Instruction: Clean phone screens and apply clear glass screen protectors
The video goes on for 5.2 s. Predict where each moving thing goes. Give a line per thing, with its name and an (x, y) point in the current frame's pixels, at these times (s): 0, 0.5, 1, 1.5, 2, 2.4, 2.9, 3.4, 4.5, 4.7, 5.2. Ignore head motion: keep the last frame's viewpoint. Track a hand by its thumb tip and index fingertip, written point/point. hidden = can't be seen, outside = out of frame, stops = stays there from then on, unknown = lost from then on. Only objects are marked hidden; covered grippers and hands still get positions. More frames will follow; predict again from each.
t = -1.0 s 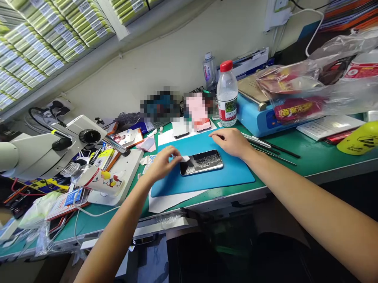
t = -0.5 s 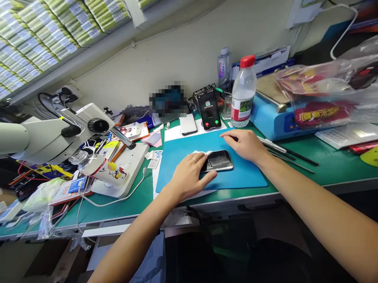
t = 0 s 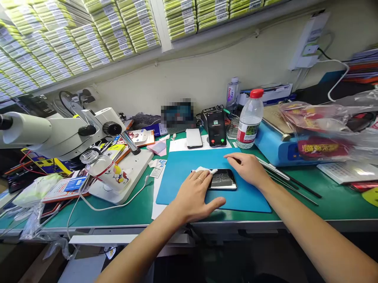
white cleaning wipe: (204, 171) (206, 182) (203, 181) (227, 178) (227, 180) (199, 178) (226, 178) (198, 177) (208, 175) (193, 176) (210, 169)
left hand: (227, 199)/(217, 173) (235, 224)/(219, 188) (229, 216)/(215, 185) (263, 218)/(243, 184) (254, 216)/(236, 182) (221, 204)/(208, 179) (260, 211)/(238, 180) (216, 198)/(207, 177) (232, 194)/(218, 175) (214, 196)/(201, 176) (239, 190)/(217, 169)
right hand: (229, 156)/(222, 158) (228, 157)/(222, 158) (229, 157)/(223, 158) (225, 147)/(222, 138) (225, 148)/(222, 140) (223, 148)/(222, 140) (224, 147)/(222, 140) (224, 148)/(221, 142) (224, 148)/(221, 144) (223, 149)/(220, 144) (223, 149)/(220, 149)

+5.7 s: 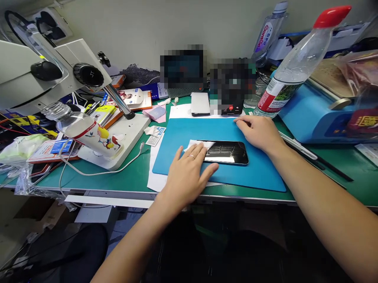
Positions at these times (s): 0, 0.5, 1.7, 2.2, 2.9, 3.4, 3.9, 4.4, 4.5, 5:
white cleaning wipe: (199, 146) (232, 142) (208, 146) (201, 148) (241, 150) (211, 150) (210, 150) (225, 143) (225, 151) (216, 159)
left hand: (218, 163)/(210, 148) (257, 171)/(239, 143) (234, 178)/(218, 148) (222, 173)/(211, 149) (292, 189)/(252, 151) (229, 167)/(220, 149) (216, 168)/(215, 152) (234, 161)/(229, 145) (234, 170)/(230, 150) (215, 154)/(216, 146)
right hand: (239, 121)/(233, 121) (240, 121)/(233, 121) (245, 117)/(243, 108) (240, 117)/(243, 107) (245, 120)/(241, 113) (243, 120)/(240, 114) (244, 120)/(239, 114) (245, 119)/(239, 116) (244, 120)/(237, 117) (242, 119)/(235, 118)

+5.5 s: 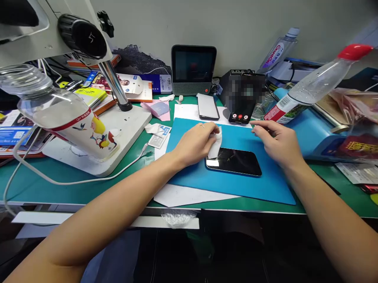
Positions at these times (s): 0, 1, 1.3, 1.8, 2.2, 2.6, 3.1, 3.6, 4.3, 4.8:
white cleaning wipe: (216, 144) (220, 140) (215, 158) (226, 160) (230, 163) (228, 165) (214, 159) (254, 165) (225, 166) (238, 158)
left hand: (213, 137)/(218, 135) (219, 132)/(219, 135) (210, 144)/(207, 156) (202, 137)/(203, 145) (221, 154)/(227, 153) (216, 154)/(219, 158) (202, 133)/(210, 136) (221, 147)/(223, 140) (216, 141)/(218, 139) (211, 137)/(216, 133)
right hand: (254, 127)/(248, 122) (228, 145)/(224, 147) (226, 157)/(220, 157) (214, 181)/(214, 164) (229, 176)/(225, 169) (238, 184)/(231, 171) (188, 186)/(201, 152) (240, 188)/(243, 158) (203, 200)/(213, 162) (217, 180)/(227, 152)

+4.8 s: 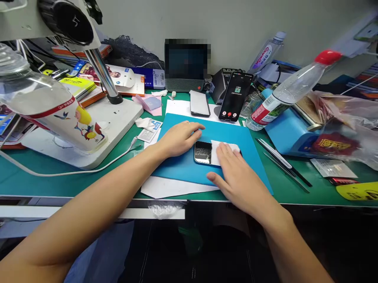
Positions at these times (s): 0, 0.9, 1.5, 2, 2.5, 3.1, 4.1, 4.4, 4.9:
white cleaning wipe: (224, 153) (229, 154) (208, 157) (200, 153) (206, 153) (241, 168) (210, 153) (219, 169) (221, 150)
left hand: (201, 132)/(205, 129) (210, 134)/(209, 141) (204, 128)/(205, 131) (200, 127)/(201, 127) (200, 126)/(186, 136) (212, 165)/(213, 142) (205, 129)/(205, 139) (206, 126)/(201, 140) (203, 125)/(202, 137)
right hand: (204, 173)/(215, 147) (205, 173)/(217, 146) (182, 183)/(195, 153) (172, 173)/(190, 146) (180, 175)/(196, 149) (228, 181)/(233, 159) (178, 171)/(199, 144) (200, 190)/(208, 160) (197, 166)/(210, 142)

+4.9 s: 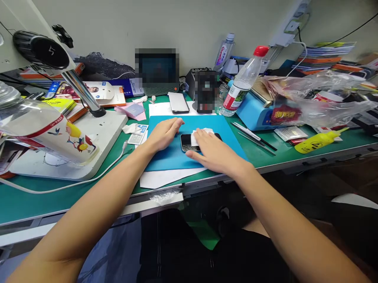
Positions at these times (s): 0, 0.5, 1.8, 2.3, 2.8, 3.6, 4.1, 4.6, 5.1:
white cleaning wipe: (202, 136) (204, 148) (191, 144) (219, 139) (196, 138) (191, 142) (223, 141) (184, 137) (215, 142)
left hand: (182, 118)/(184, 129) (180, 116)/(182, 133) (185, 121)/(186, 124) (188, 130)/(187, 129) (187, 123)/(190, 126) (179, 127)/(185, 123) (183, 130)/(187, 122) (174, 119)/(179, 118) (179, 126)/(183, 126)
right hand: (184, 153)/(192, 133) (186, 166)/(194, 144) (171, 167)/(180, 141) (207, 153)/(210, 134) (173, 162)/(185, 134) (170, 170)/(181, 139) (211, 162)/(213, 138) (175, 157)/(176, 136) (212, 163)/(208, 139)

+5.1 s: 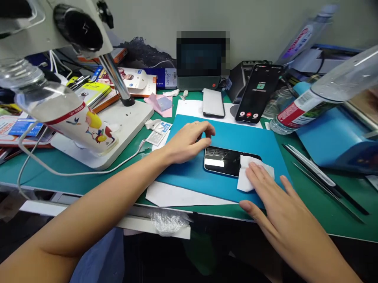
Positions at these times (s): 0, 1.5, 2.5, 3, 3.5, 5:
white cleaning wipe: (254, 173) (219, 169) (222, 171) (266, 176) (213, 153) (248, 164)
left hand: (208, 138)/(213, 138) (201, 140)/(214, 137) (203, 138)/(212, 135) (217, 141)/(227, 143) (207, 128)/(214, 129) (199, 139)/(206, 140)
right hand: (241, 201)/(244, 165) (188, 202)/(206, 164) (193, 195)/(211, 162) (241, 195)/(254, 163) (179, 175)/(203, 146) (253, 174)/(240, 165)

